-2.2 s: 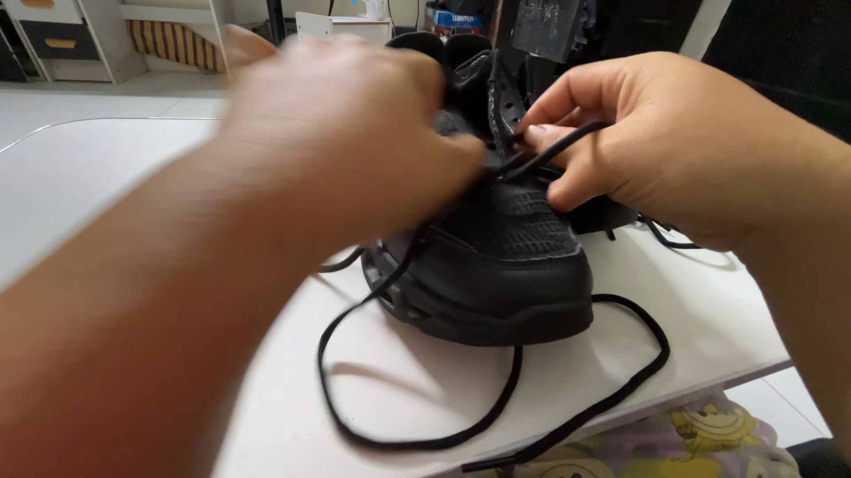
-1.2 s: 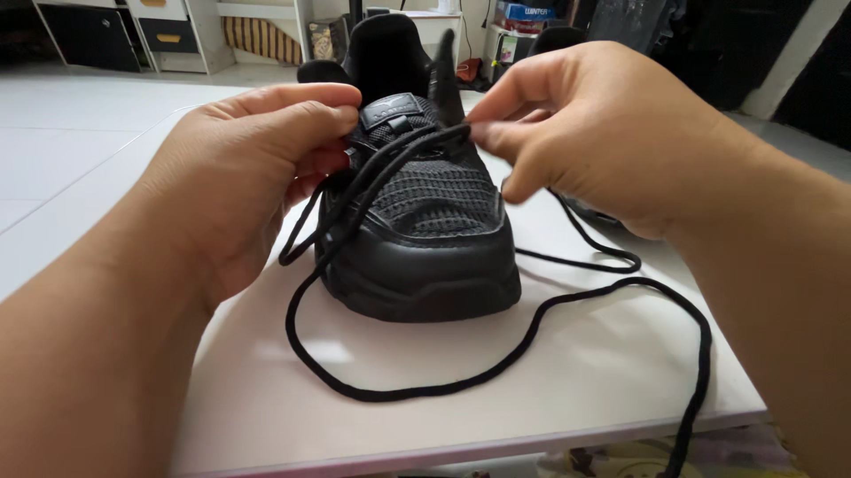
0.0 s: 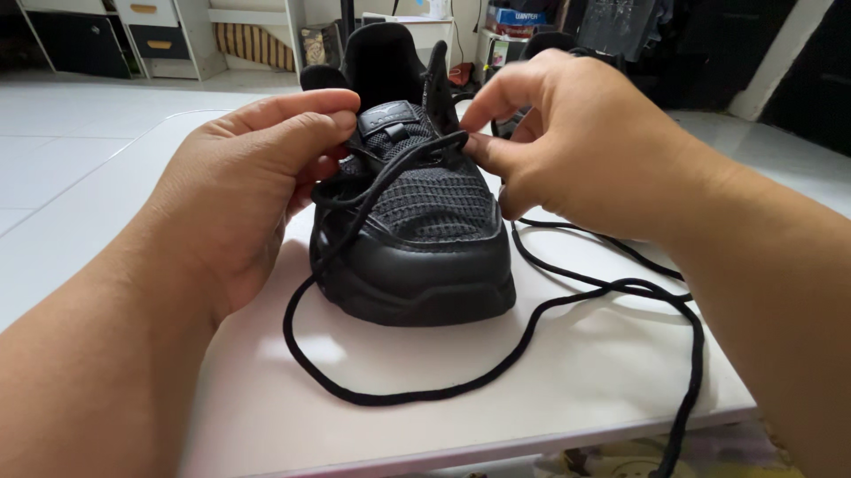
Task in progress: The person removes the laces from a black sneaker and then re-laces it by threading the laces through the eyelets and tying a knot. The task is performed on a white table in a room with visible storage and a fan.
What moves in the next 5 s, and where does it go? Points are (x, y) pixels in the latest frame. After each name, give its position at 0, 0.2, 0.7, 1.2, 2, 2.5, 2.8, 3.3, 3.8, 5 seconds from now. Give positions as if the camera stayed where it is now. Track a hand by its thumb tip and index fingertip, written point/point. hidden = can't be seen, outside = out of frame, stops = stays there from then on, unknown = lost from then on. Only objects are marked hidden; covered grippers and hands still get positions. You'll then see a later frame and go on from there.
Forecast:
black sneaker: (410, 193) (414, 192) (410, 192) (416, 188) (412, 185) (424, 178) (424, 178) (424, 178) (424, 178) (420, 198)
black shoelace: (455, 138) (456, 140) (455, 139) (476, 112) (491, 108) (469, 32) (430, 57) (406, 83) (420, 141) (407, 219)
left hand: (344, 122)/(356, 104) (346, 126)/(359, 107) (346, 124)/(359, 105) (388, 134)/(387, 110) (408, 110)/(361, 114) (312, 11)/(328, 87) (358, 39)/(365, 123) (375, 61)/(374, 128) outside/(209, 24) (363, 178)/(333, 189)
right hand: (472, 156)/(470, 130) (461, 165)/(449, 142) (511, 145)/(503, 104) (494, 128)/(496, 113) (535, 137)/(510, 87) (537, 88)/(537, 41) (483, 123)/(461, 78) (463, 117)/(441, 88) (476, 186)/(460, 161) (416, 190)/(396, 143)

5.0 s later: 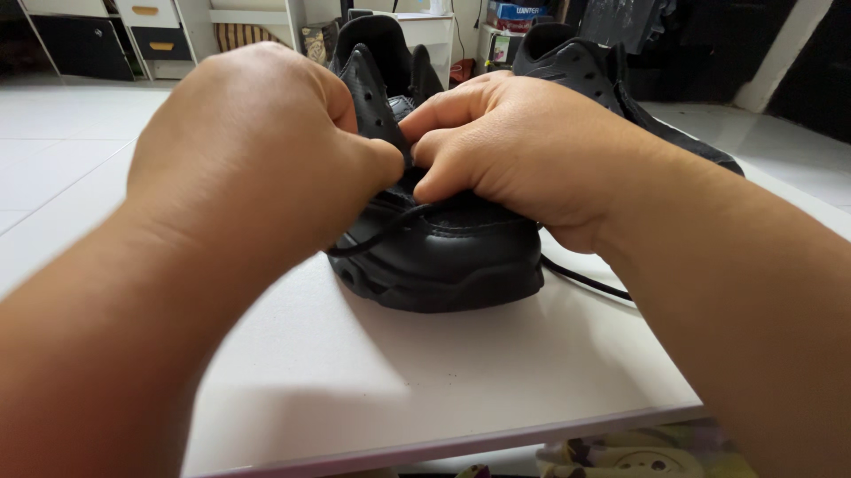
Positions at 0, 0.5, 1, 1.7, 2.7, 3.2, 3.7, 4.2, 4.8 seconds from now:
black sneaker: (423, 193) (431, 195) (421, 193) (387, 190) (387, 183) (389, 178) (394, 176) (378, 172) (378, 172)
black shoelace: (410, 215) (413, 217) (410, 219) (374, 209) (408, 193) (443, 179) (440, 167) (406, 168) (447, 302)
left hand: (365, 174)/(335, 186) (386, 164)/(369, 194) (378, 156)/(364, 183) (360, 123)/(337, 186) (323, 133)/(331, 160) (320, 129)/(331, 157) (360, 157)/(350, 188) (371, 173)/(336, 203) (288, 80)/(285, 107)
right hand: (418, 185)/(397, 139) (421, 194)/(395, 154) (415, 192)/(388, 141) (377, 188)/(362, 164) (397, 161)/(375, 132) (470, 152)/(438, 105) (435, 129)/(426, 84) (426, 93)/(415, 93) (400, 135)/(373, 121)

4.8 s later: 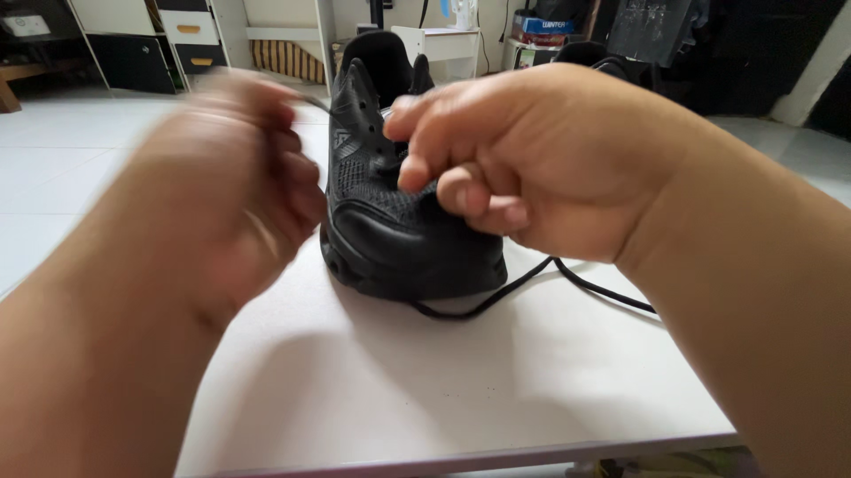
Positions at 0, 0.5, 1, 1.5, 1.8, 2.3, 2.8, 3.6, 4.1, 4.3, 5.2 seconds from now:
black shoelace: (468, 311) (432, 159) (470, 198) (472, 219) (471, 225) (473, 217) (372, 267) (431, 160) (428, 154) (418, 158) (412, 157)
left hand: (324, 92)/(320, 117) (381, 102)/(379, 165) (366, 138)/(368, 164) (381, 151)/(378, 168) (376, 157)/(373, 177) (340, 153)/(343, 166) (359, 167)/(353, 162) (357, 167)/(353, 170) (358, 160)/(351, 157) (326, 171)/(319, 175) (338, 168)/(334, 174)
right hand: (429, 146)/(402, 132) (473, 118)/(435, 100) (413, 141)/(421, 134) (418, 194)/(408, 179) (436, 204)/(414, 184) (431, 164)/(411, 143) (400, 236)/(436, 217) (483, 177)/(449, 135) (477, 204)/(450, 143) (493, 214)/(445, 146) (483, 212)/(438, 130)

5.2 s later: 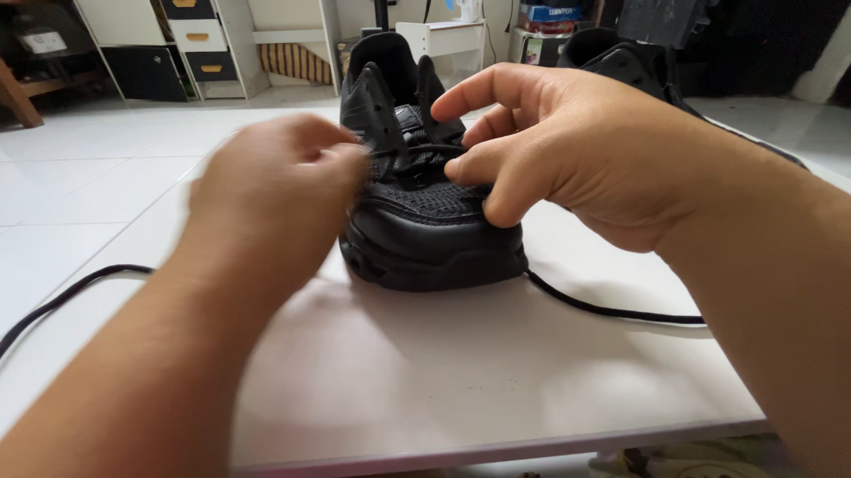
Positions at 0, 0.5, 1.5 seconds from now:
left hand: (341, 165)/(337, 171) (327, 152)/(314, 160) (255, 135)/(254, 144)

